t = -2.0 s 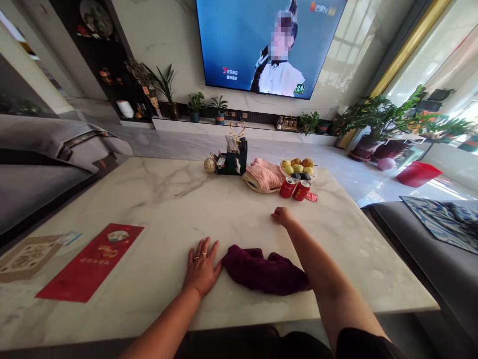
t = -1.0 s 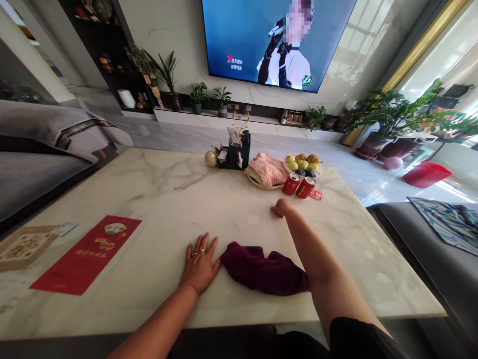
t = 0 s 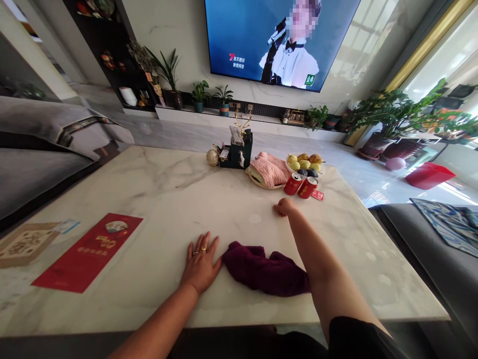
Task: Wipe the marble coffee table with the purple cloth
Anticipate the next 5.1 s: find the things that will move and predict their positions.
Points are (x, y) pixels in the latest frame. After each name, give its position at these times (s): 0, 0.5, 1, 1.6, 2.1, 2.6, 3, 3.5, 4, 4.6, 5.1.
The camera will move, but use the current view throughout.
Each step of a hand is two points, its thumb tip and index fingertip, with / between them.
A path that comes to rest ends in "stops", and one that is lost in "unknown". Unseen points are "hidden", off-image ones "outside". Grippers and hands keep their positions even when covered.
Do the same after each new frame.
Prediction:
purple cloth: (264, 270) (264, 270) (264, 270) (252, 268) (237, 281) (160, 238) (231, 214) (322, 242) (348, 262) (325, 230) (325, 230)
right hand: (274, 208)/(278, 213) (271, 206)/(277, 212) (278, 217)/(273, 219) (261, 307)/(238, 283) (228, 316)/(201, 302) (148, 254)/(132, 251) (224, 206)/(217, 198) (328, 235)/(318, 220) (353, 245)/(346, 228) (306, 201)/(312, 196) (307, 196)/(307, 192)

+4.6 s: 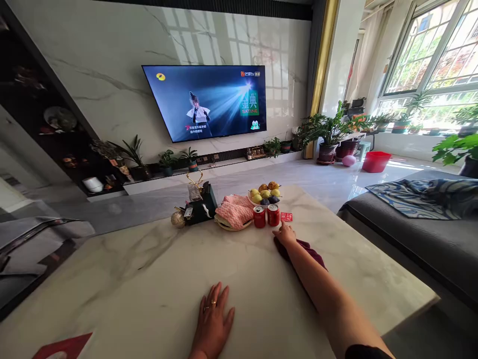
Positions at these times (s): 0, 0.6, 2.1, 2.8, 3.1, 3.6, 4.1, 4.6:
purple cloth: (300, 253) (300, 253) (300, 251) (297, 247) (312, 286) (302, 245) (304, 242) (347, 298)
right hand: (276, 231)/(280, 223) (275, 225)/(276, 220) (294, 241)/(289, 231) (291, 240)/(285, 231) (311, 296)/(297, 276) (297, 234)/(292, 227) (297, 230)/(295, 225) (341, 295)/(327, 277)

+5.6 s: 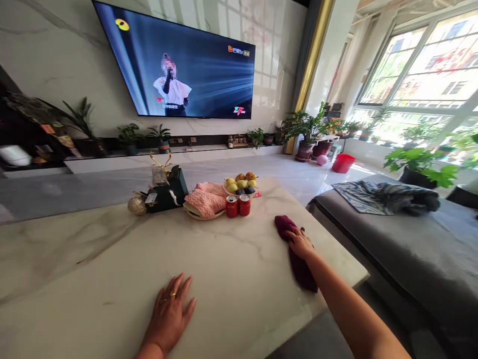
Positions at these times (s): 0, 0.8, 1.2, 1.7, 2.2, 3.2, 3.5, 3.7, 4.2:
purple cloth: (296, 251) (289, 223) (287, 222) (339, 279) (300, 219) (351, 279) (319, 296) (305, 304) outside
right hand: (291, 241)/(286, 231) (285, 216)/(283, 209) (285, 216)/(283, 209) (335, 275)/(324, 257) (296, 212)/(294, 206) (349, 268)/(342, 254) unknown

